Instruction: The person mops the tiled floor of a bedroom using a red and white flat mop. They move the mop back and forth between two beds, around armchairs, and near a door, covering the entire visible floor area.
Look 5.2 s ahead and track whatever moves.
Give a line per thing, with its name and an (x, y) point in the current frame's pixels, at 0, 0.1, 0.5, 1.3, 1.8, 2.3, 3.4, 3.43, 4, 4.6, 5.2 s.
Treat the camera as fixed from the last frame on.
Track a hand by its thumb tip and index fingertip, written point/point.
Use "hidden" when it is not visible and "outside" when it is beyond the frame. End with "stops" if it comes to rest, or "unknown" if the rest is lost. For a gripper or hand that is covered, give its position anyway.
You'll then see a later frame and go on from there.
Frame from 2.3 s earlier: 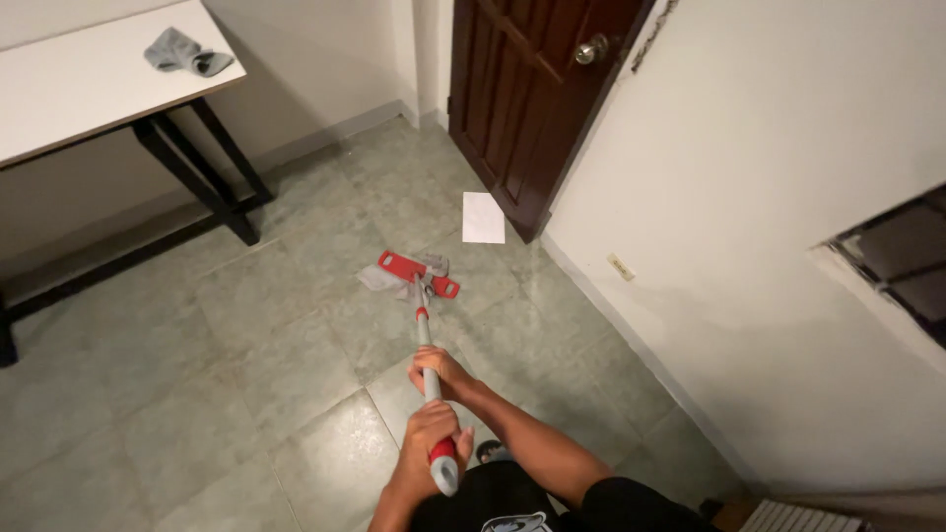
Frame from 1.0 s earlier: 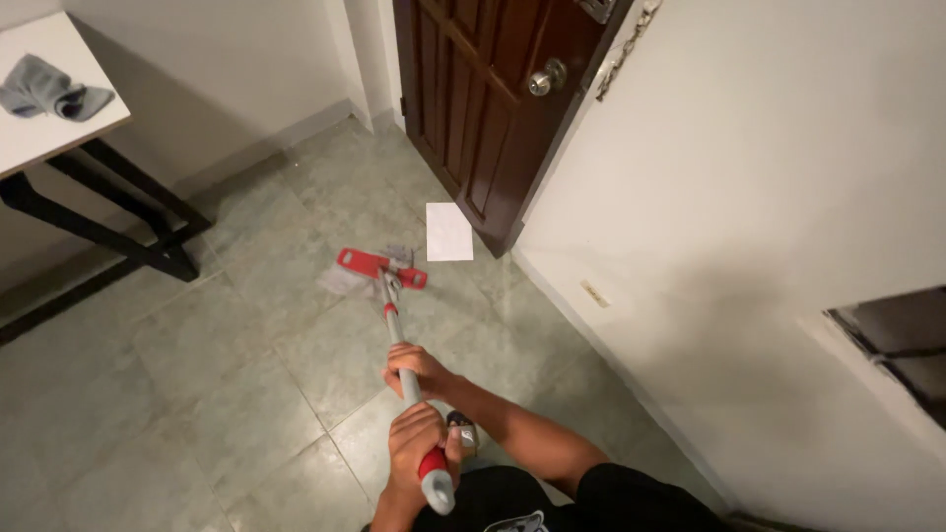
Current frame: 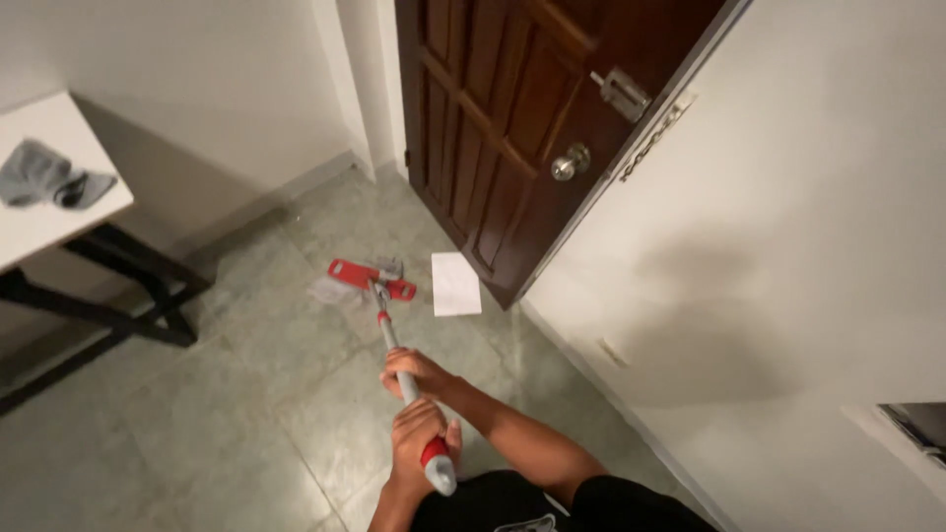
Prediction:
red and white flat mop: (384, 316) (385, 315) (399, 278) (446, 245) (451, 298) (486, 374) (481, 269) (484, 267) (520, 264) (511, 267) (496, 267)
left hand: (454, 416)/(436, 446) (449, 414)/(431, 445) (453, 347)/(441, 379) (542, 303)/(539, 331) (546, 365)/(545, 395) (616, 480)/(612, 514) (586, 327)/(587, 351) (589, 324)/(590, 349) (627, 295)/(629, 319) (638, 308)/(637, 337) (618, 311)/(615, 338)
right hand: (377, 374)/(399, 384) (374, 375)/(394, 384) (378, 345)/(403, 349) (444, 319)/(464, 321) (445, 355)/(466, 358) (484, 435)/(505, 439) (479, 335)/(490, 332) (481, 334)/(493, 331) (504, 325)/(522, 322) (502, 337)/(516, 337) (496, 326)/(516, 328)

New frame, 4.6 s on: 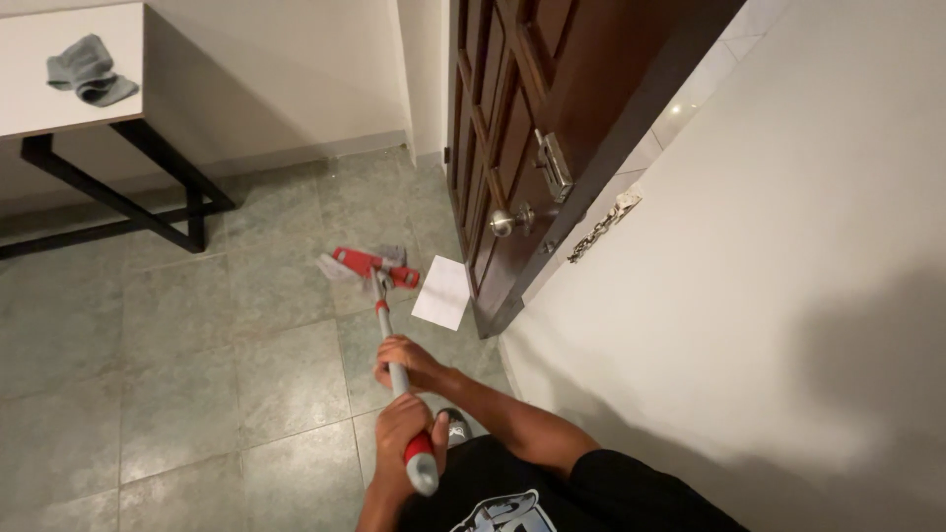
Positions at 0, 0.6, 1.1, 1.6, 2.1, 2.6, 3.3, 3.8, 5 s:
red and white flat mop: (381, 306) (366, 299) (286, 347) (210, 404) (277, 460) outside outside outside outside
left hand: (445, 411)/(428, 442) (437, 402)/(420, 430) (323, 478)/(298, 507) outside outside outside outside outside outside
right hand: (373, 370)/(387, 376) (367, 356)/(386, 367) (300, 396)/(313, 407) (237, 442)/(247, 456) (266, 519)/(263, 476) outside outside outside outside

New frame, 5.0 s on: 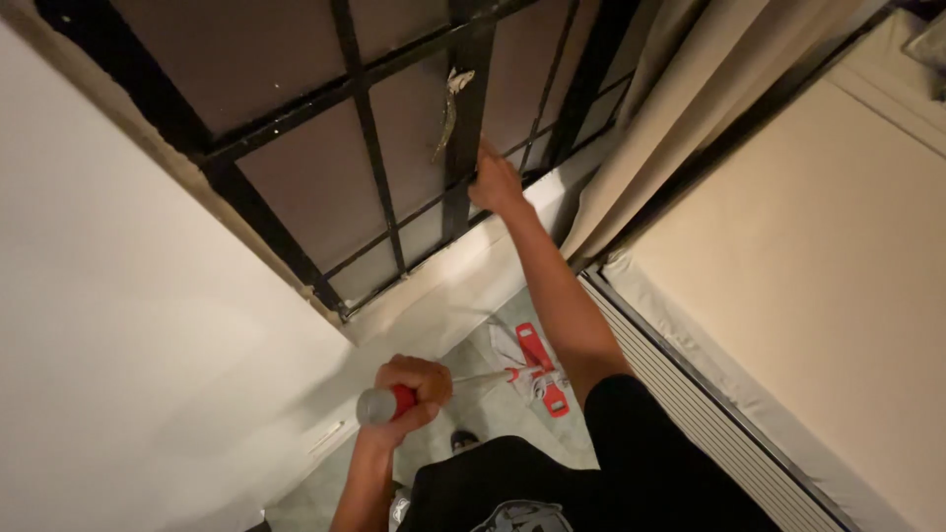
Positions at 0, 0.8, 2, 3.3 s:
red and white flat mop: (511, 375) (517, 358) outside outside
left hand: (443, 406)/(410, 409) (467, 418)/(434, 428) outside outside
right hand: (476, 185)/(466, 141) (519, 186)/(504, 165) outside outside

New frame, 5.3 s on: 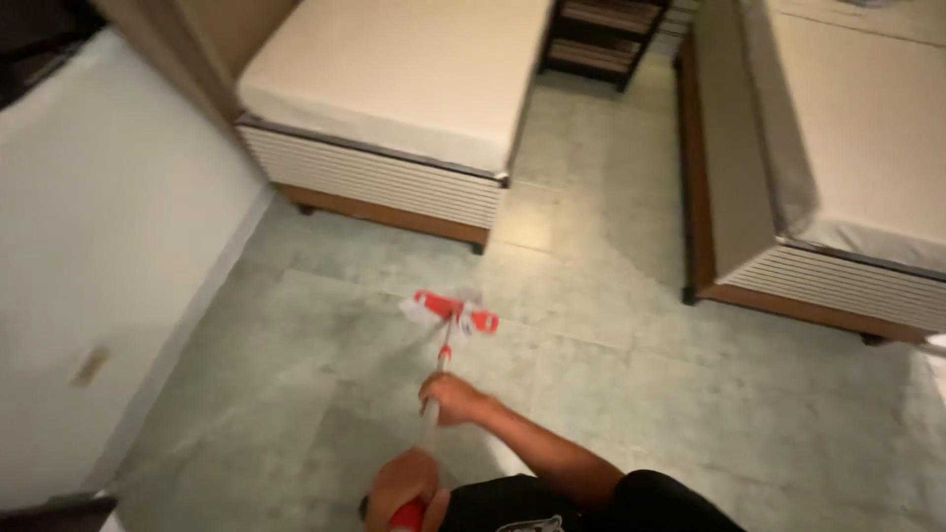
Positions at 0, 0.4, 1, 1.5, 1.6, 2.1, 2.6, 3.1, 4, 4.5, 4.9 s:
red and white flat mop: (445, 353) (584, 362) (622, 271) (621, 245) (623, 238) (646, 193) (722, 169) (730, 125) (694, 70) (719, 47) (743, 23)
left hand: (437, 482)/(421, 491) (606, 476)/(568, 489) (637, 371)/(625, 381) (651, 327)/(627, 334) (651, 330)/(629, 335) (666, 284)/(646, 291) (790, 186)/(758, 202) (783, 135)/(751, 155) (724, 94)/(706, 91) (737, 79)/(725, 83) (771, 42)/(755, 50)
right hand: (427, 414)/(425, 408) (528, 412)/(539, 412) (570, 351)/(570, 331) (581, 295)/(594, 311) (588, 288)/(598, 306) (608, 257)/(615, 264) (657, 224)/(665, 232) (669, 182)/(679, 188) (655, 121)/(665, 126) (680, 97)/(691, 100) (697, 81)/(706, 83)

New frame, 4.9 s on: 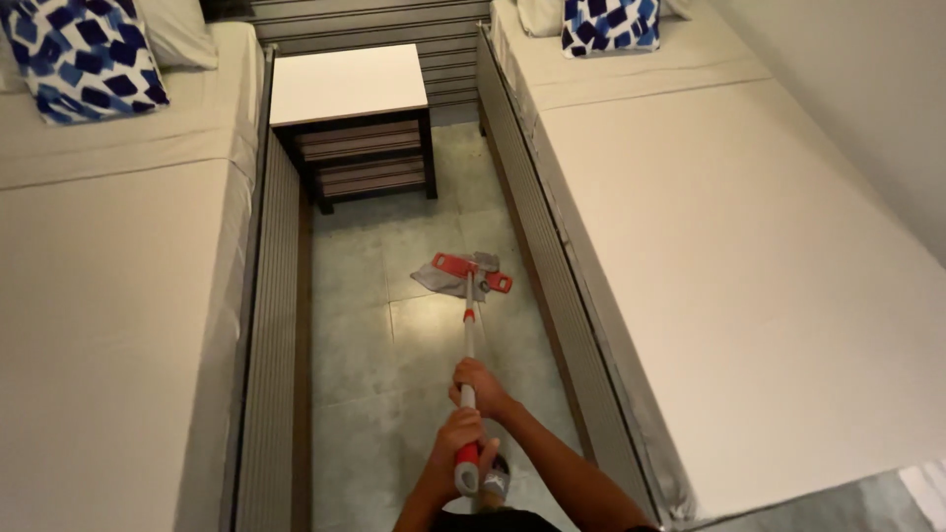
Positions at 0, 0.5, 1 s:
red and white flat mop: (469, 315) (462, 285) (422, 215)
left hand: (502, 439)/(482, 456) (512, 384)/(494, 402) (438, 288)/(422, 296)
right hand: (450, 389)/(461, 396) (451, 355)/(465, 365) (417, 276)/(425, 281)

